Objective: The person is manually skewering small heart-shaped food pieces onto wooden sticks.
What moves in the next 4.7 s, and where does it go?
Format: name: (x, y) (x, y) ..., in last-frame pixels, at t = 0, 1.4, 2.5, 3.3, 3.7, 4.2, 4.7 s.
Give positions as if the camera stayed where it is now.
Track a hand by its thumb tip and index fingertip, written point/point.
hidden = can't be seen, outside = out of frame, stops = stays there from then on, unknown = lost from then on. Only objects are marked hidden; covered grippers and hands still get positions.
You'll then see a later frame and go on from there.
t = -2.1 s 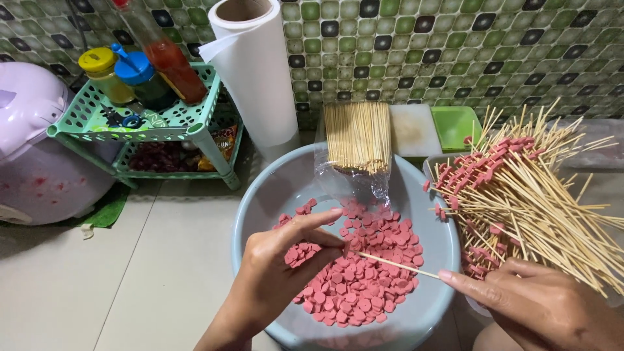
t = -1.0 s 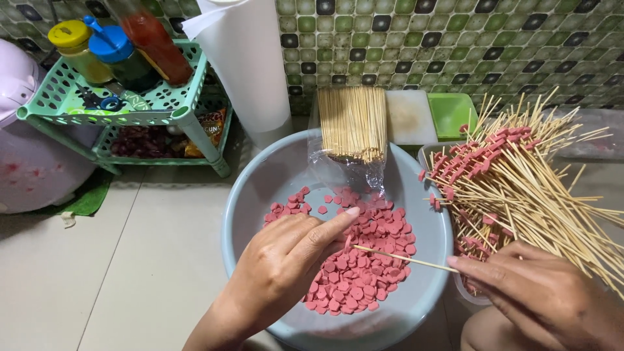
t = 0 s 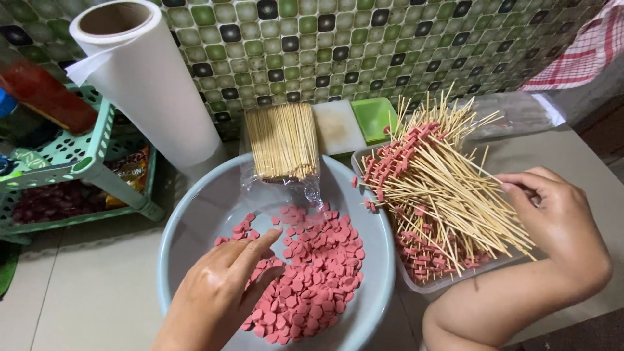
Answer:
wooden skewer: hidden hidden hidden (400, 245) (427, 225) (424, 233) (423, 231)
left hand: (273, 274)/(274, 230) (263, 176)/(260, 176) (263, 176)/(264, 180) (356, 333)/(356, 321) (300, 279)/(301, 278) (292, 274)/(301, 251) (285, 271)/(286, 268)
right hand: (510, 192)/(501, 181) (467, 225)/(458, 190) (457, 236)/(447, 199) (413, 307)/(388, 278) (431, 278)/(408, 251) (430, 284)/(409, 259) (430, 280)/(410, 258)

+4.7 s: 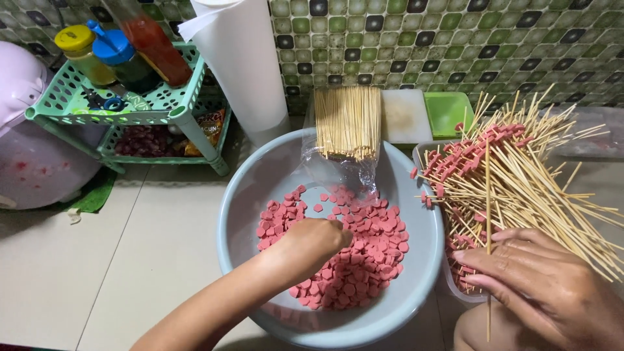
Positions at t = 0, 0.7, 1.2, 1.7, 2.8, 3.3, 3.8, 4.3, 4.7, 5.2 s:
wooden skewer: (488, 237) (383, 245) (387, 244) (388, 243) (393, 248) (392, 249) (391, 250) (391, 250) (428, 246) (549, 168)
pink food slice: hidden (312, 209) (318, 213) (320, 211) (323, 218) (327, 222) (330, 225) (329, 225) (367, 231) hidden
left hand: (330, 247)/(332, 244) (308, 217)/(318, 196) (311, 221)/(314, 197) (308, 226)/(312, 199) (316, 224)/(318, 197) (312, 229)/(327, 197) (320, 234)/(330, 199) (318, 236)/(331, 199) (318, 239)/(330, 200) (310, 238)/(326, 199)
right hand: (485, 288)/(468, 261) (464, 301)/(404, 245) (465, 300)/(403, 243) (463, 299)/(406, 241) (453, 295)/(409, 250) (456, 295)/(407, 249) (447, 294)/(406, 252) (450, 296)/(405, 253) (487, 275)/(464, 246) (602, 215)/(586, 195)

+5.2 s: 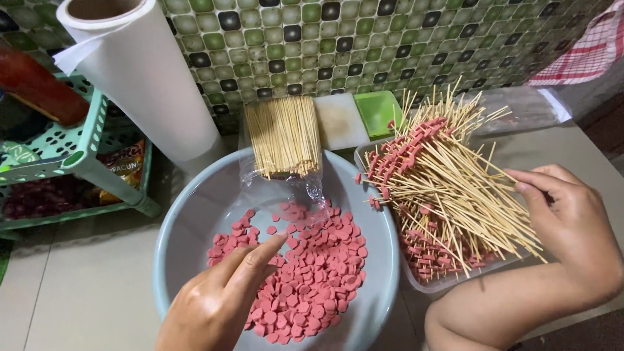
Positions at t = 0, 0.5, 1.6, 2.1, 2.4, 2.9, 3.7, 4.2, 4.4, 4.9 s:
wooden skewer: hidden hidden hidden hidden (282, 191) (393, 273) (386, 264) (369, 291) (369, 293) (376, 297)
pink food slice: hidden hidden hidden hidden hidden hidden (255, 248) (265, 262) (266, 263) (268, 267)
left hand: (267, 276)/(276, 232) (262, 275)/(278, 230) (263, 224)/(269, 207) (264, 181)/(265, 186) (287, 211)/(286, 210) (393, 335)/(385, 336) (262, 263)/(266, 229) (274, 273)/(263, 250) (273, 272)/(264, 252) (274, 274)/(266, 255)
right hand: (524, 192)/(509, 176) (514, 200)/(512, 192) (463, 236)/(455, 198) (457, 248)/(446, 211) (458, 248)/(444, 210) (423, 309)/(372, 264) (422, 304)/(400, 279) (418, 329)/(400, 315) stops

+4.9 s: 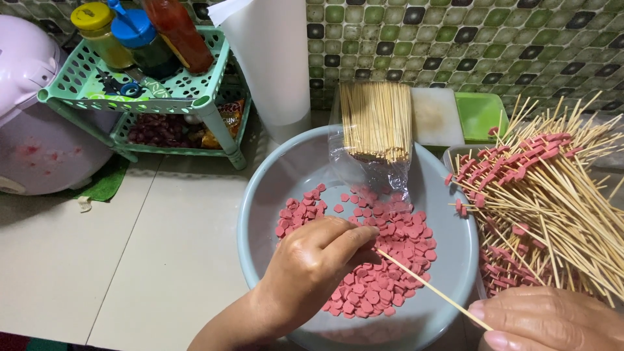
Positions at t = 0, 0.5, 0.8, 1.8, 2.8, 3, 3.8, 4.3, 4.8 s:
wooden skewer: (456, 305) (466, 275) (477, 270) (482, 276) (593, 205) (607, 196) hidden hidden hidden
pink food slice: (370, 244) (370, 227) (369, 233) (370, 247) (527, 142) (545, 130) hidden hidden hidden
left hand: (372, 251)/(372, 231) (372, 254)/(368, 217) (362, 244)/(366, 229) (366, 256)/(363, 241) (379, 249)/(364, 245) (380, 248)/(365, 246) (378, 225)/(375, 216) (380, 159)/(377, 162) (494, 285)/(494, 282)
right hand: outside/(487, 331) (544, 333)/(508, 299) (584, 309)/(532, 288) (558, 304)/(523, 284) unknown

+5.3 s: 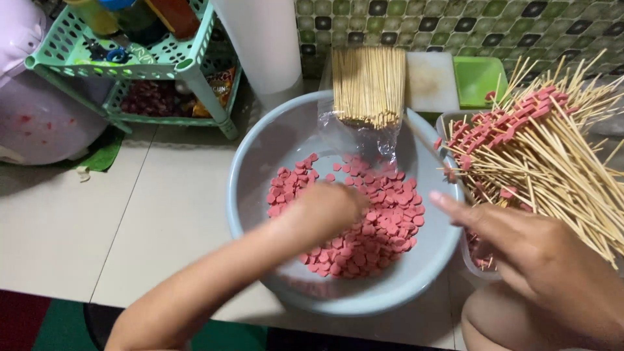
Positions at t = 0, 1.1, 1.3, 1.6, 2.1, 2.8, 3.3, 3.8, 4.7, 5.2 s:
wooden skewer: (450, 175) (447, 167) (442, 170) (406, 198) (390, 214) (397, 221) (475, 208) (600, 148) hidden hidden
pink food slice: hidden hidden hidden (319, 175) (313, 170) (332, 177) (397, 172) hidden hidden hidden
left hand: (346, 209)/(350, 207) (307, 195)/(306, 195) (315, 195)/(315, 195) (321, 188)/(331, 180) (312, 183)/(316, 161) (323, 195)/(328, 175) (331, 208)/(333, 157) (331, 209)/(336, 169) (356, 131)/(353, 132) (365, 118)/(364, 118)
right hand: (488, 266)/(437, 199) (497, 258)/(450, 191) (491, 256)/(450, 194) (491, 269)/(438, 208) (461, 264)/(421, 219) (456, 265)/(417, 223) (520, 247)/(517, 218) outside (564, 209)/(567, 173) (565, 220)/(567, 179)

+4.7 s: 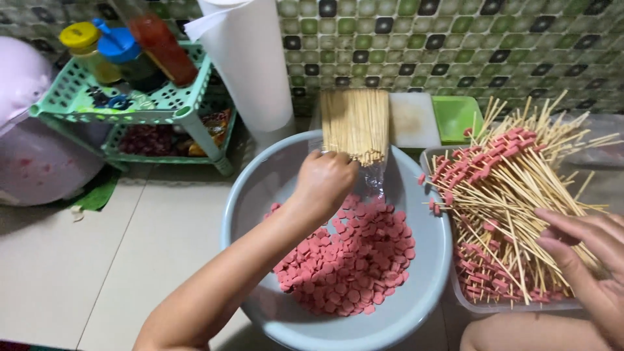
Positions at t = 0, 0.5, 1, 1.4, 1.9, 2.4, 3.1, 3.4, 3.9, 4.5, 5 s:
wooden skewer: hidden hidden (391, 216) (417, 244) (432, 214) (433, 216) (395, 245) (392, 245) (399, 260) (434, 251) (591, 185)
pink food slice: hidden hidden hidden hidden hidden hidden (316, 203) (318, 206) (323, 224) (363, 224) (537, 130)
left hand: (347, 174)/(344, 175) (354, 160)/(354, 161) (397, 243)/(397, 246) (421, 334)/(429, 327) (277, 216)/(274, 213) (297, 219)/(297, 211) (314, 216)/(323, 191) (314, 217)/(321, 198) (321, 240)/(323, 218) (322, 251)/(320, 209) (329, 258)/(332, 222)
right hand: (542, 248)/(541, 213) (544, 259)/(542, 220) (522, 271)/(523, 208) (452, 316)/(441, 293) (494, 290)/(448, 247) (499, 296)/(452, 252) (465, 309)/(423, 250) (458, 317)/(421, 251) (454, 305)/(424, 264) (494, 289)/(471, 264) (623, 230)/(622, 217)

